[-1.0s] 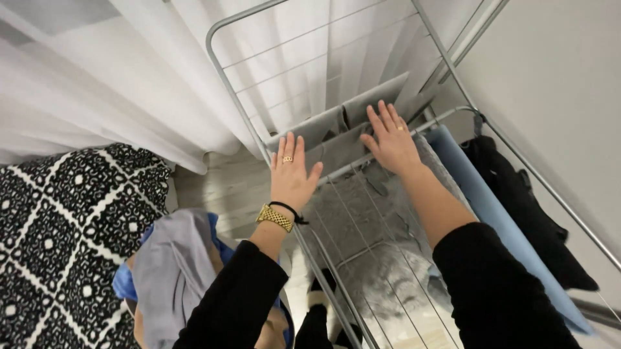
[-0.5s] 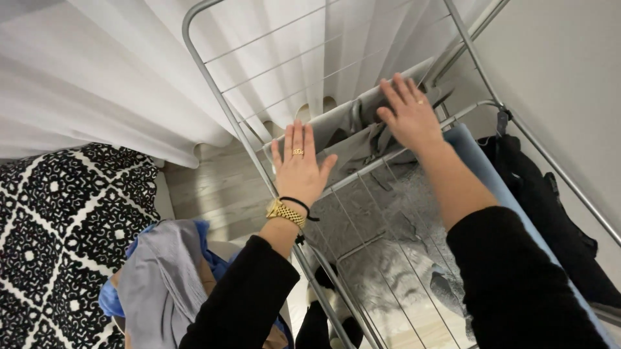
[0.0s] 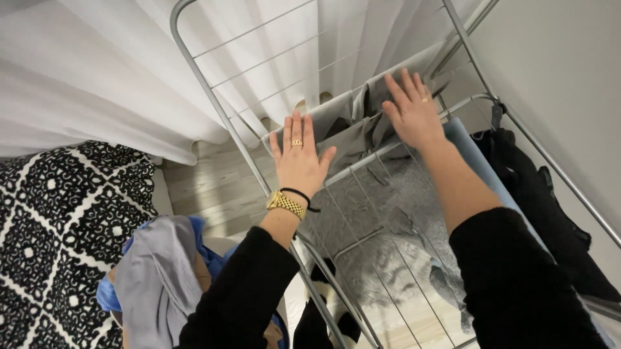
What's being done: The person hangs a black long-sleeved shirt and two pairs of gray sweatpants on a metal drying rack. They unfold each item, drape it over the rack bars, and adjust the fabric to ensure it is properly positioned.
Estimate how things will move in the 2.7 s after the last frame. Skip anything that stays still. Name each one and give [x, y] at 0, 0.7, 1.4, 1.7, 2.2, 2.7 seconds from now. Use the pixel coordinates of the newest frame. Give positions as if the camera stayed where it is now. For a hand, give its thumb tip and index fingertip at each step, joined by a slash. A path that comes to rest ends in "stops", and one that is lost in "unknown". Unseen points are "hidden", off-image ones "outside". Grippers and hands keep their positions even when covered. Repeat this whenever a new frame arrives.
gray sweatpants: [357, 126] [358, 139] stops
light lavender-gray sweatpants: [160, 279] [160, 279] [160, 279] [197, 297] [200, 295] [182, 320]
left hand: [334, 147]/[307, 116] [307, 210]/[277, 182] [213, 314]/[195, 302] [189, 336]/[175, 324] outside/[154, 344] outside
right hand: [384, 102]/[388, 76] [336, 286]/[332, 274] outside outside/[247, 329] outside/[257, 334] outside

